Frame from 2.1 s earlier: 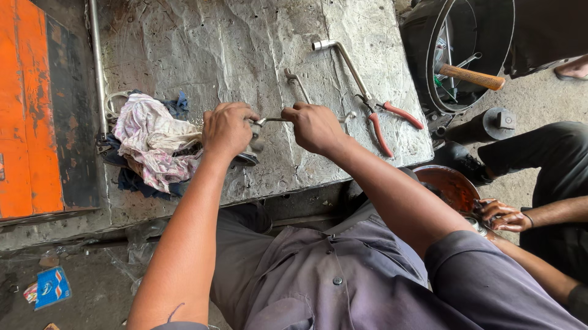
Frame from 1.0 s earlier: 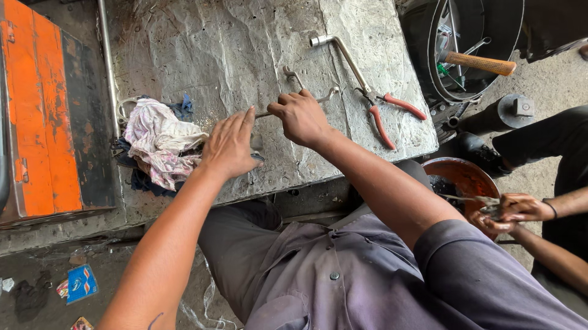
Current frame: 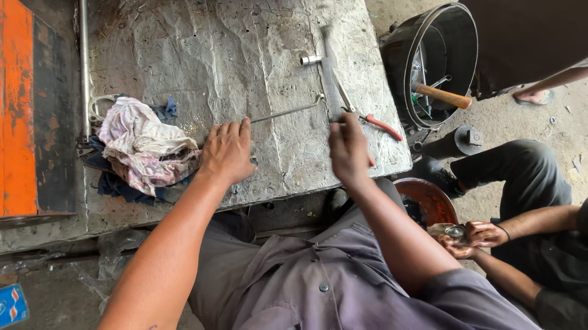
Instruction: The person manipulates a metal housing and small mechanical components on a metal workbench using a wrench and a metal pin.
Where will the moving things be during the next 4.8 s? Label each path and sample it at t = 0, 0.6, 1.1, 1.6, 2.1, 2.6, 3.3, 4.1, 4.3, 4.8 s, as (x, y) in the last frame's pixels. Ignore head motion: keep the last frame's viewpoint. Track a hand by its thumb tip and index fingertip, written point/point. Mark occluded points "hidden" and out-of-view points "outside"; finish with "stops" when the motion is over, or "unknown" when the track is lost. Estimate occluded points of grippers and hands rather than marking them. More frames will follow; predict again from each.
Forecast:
offset ring wrench: (280, 114) (279, 113) (278, 115) (272, 115) (272, 114) (274, 114) (268, 98) (275, 98) stops
long ring wrench: (333, 92) (332, 73) (329, 110) (310, 137) (318, 102) (324, 105) (324, 105) (324, 105) (324, 105) (344, 92)
left hand: (250, 167)/(243, 117) (245, 162)/(244, 118) (263, 174)/(248, 121) (253, 165)/(241, 118) (250, 165)/(237, 117) (265, 172)/(227, 107) (266, 166)/(231, 107) (249, 163)/(241, 108) (246, 153)/(242, 110) (241, 158)/(241, 113)
right hand: (335, 129)/(334, 131) (338, 100)/(341, 99) (338, 138)/(335, 150) (314, 144)/(311, 156) (320, 118)/(328, 111) (268, 112)/(271, 115) (262, 100)/(281, 111) (261, 109)/(280, 115) (273, 119)/(271, 117) (340, 114)/(345, 112)

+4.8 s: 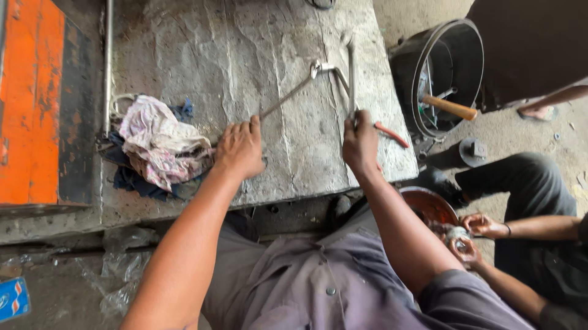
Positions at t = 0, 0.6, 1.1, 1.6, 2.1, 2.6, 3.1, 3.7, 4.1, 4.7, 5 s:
offset ring wrench: (285, 98) (284, 104) (280, 115) (280, 118) (289, 114) (280, 101) (268, 93) (276, 102) (281, 105) (294, 112) (298, 114)
long ring wrench: (352, 96) (298, 123) (316, 140) (309, 142) (325, 109) stops
left hand: (249, 158)/(250, 114) (249, 159)/(251, 115) (255, 157)/(247, 116) (254, 160)/(250, 114) (275, 163)/(243, 104) (269, 156)/(232, 101) (266, 155)/(232, 105) (266, 155)/(231, 100) (267, 156)/(233, 103) (250, 171)/(206, 133) (251, 172)/(221, 130)
right hand: (347, 117)/(351, 115) (295, 129)/(298, 129) (308, 135)/(312, 136) (306, 137)/(309, 145) (286, 118)/(282, 102) (269, 106)/(267, 104) (248, 114)/(256, 114) (267, 106)/(265, 112) (268, 112)/(263, 117) (279, 111)/(272, 113) (285, 115)/(278, 117)

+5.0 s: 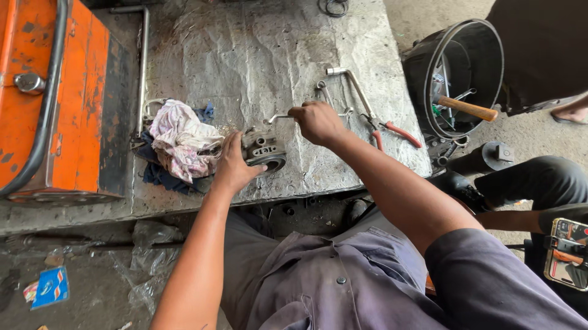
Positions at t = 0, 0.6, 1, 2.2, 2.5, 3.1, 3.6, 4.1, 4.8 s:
metal pump housing with pulley: (260, 149) (267, 153) stops
offset ring wrench: (311, 115) (325, 122) (322, 115) (319, 114) (316, 113) (309, 105) (307, 102) (310, 107) (290, 119)
long ring wrench: (332, 108) (332, 108) (332, 108) (332, 108) (332, 108) (333, 117) (364, 83) (331, 126) (336, 144)
left hand: (266, 168)/(240, 129) (280, 171)/(273, 125) (283, 173)/(268, 120) (286, 173)/(279, 119) (285, 172)/(278, 121) (280, 163)/(274, 117) (279, 162)/(272, 117) (274, 162)/(274, 117) (276, 163)/(273, 122)
right hand: (298, 115)/(292, 117) (313, 121)/(306, 121) (314, 114)/(302, 118) (300, 115)/(303, 125) (300, 116)/(301, 126) (342, 137)/(346, 134) (356, 109)/(356, 105) (334, 142)/(332, 152) (342, 141)/(344, 146)

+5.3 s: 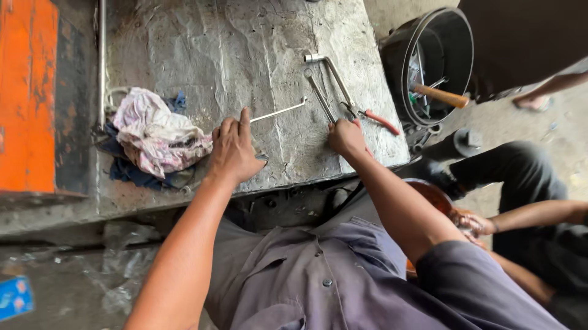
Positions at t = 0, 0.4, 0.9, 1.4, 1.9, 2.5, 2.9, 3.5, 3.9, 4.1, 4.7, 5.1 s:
offset ring wrench: (274, 114) (288, 115) (287, 104) (288, 100) (283, 114) (264, 85) (267, 91) (287, 97) (288, 108) (283, 93) (285, 117) (281, 93)
long ring wrench: (328, 110) (333, 96) stops
left hand: (259, 158)/(240, 106) (260, 163)/(242, 106) (259, 165)/(241, 101) (260, 166)/(243, 104) (257, 161)/(245, 105) (263, 162)/(244, 105) (265, 164)/(240, 103) (266, 169)/(244, 104) (264, 168)/(244, 103) (264, 170)/(240, 105) (265, 169)/(249, 105) (267, 167)/(245, 106)
right hand: (329, 121)/(336, 129) (283, 114)/(276, 102) (263, 111)/(262, 116) (267, 104)/(265, 116) (261, 123)/(259, 124) (250, 114)/(268, 111) (251, 119)/(269, 113) (262, 118)/(266, 118) (266, 116)/(262, 113) (258, 111)/(264, 113) (266, 121)/(263, 117) (251, 118)/(269, 118)

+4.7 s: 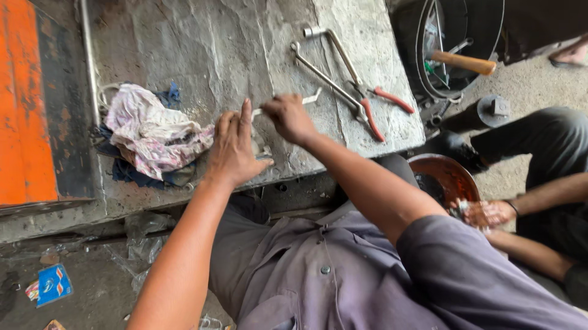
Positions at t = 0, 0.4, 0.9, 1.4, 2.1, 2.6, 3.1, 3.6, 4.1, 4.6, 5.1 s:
metal pump housing with pulley: (253, 145) (253, 145) (255, 145) (237, 142) (257, 139) (260, 137) (256, 135) (257, 139) (260, 138) (259, 138) (256, 143)
offset ring wrench: (286, 105) (276, 81) (285, 108) (294, 101) (305, 98) (297, 85) (305, 112) (312, 98) (302, 93) (298, 115) (329, 120)
left hand: (269, 163)/(242, 99) (271, 161)/(239, 100) (271, 165)/(245, 99) (247, 166)/(206, 125) (279, 164)/(246, 117) (279, 157)/(249, 110) (273, 160)/(240, 103) (255, 153)/(233, 114) (255, 158)/(243, 109) (259, 158)/(247, 114) (269, 143)/(243, 118)
right hand: (265, 111)/(262, 107) (247, 112)/(267, 110) (265, 117)/(261, 112) (270, 104)/(267, 102) (282, 98)/(273, 102) (283, 93)/(291, 105) (280, 114)/(281, 111) (285, 101)/(284, 96) (271, 101)/(276, 103) (280, 117)/(275, 109) (307, 113)/(310, 106)

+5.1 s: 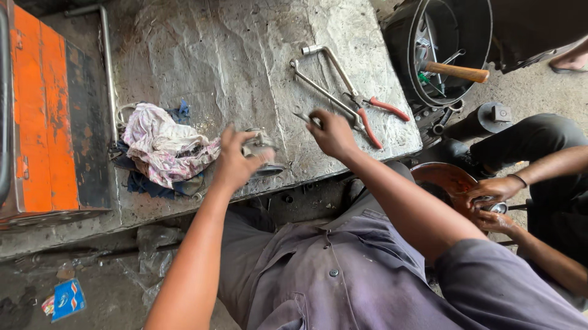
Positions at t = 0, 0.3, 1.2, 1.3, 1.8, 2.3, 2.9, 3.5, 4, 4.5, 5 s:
metal pump housing with pulley: (260, 154) (257, 152) (274, 143) stops
offset ring wrench: (329, 130) (343, 170) (327, 190) (322, 191) (331, 165) (322, 192) (337, 150) (334, 160) (321, 187) (329, 121) (291, 197)
left hand: (272, 154)/(247, 131) (271, 145)/(238, 124) (284, 159)/(262, 123) (284, 148)/(267, 110) (288, 157)/(284, 120) (288, 158)/(283, 120) (293, 151)/(275, 115) (290, 150)/(276, 116) stops
right hand: (307, 125)/(310, 119) (324, 159)/(323, 153) (302, 168)/(304, 172) (298, 168)/(301, 175) (303, 161)/(300, 158) (293, 170)/(297, 168) (304, 152)/(303, 147) (300, 161)/(300, 160) (291, 164)/(296, 167) (303, 131)/(298, 135) (286, 159)/(284, 162)

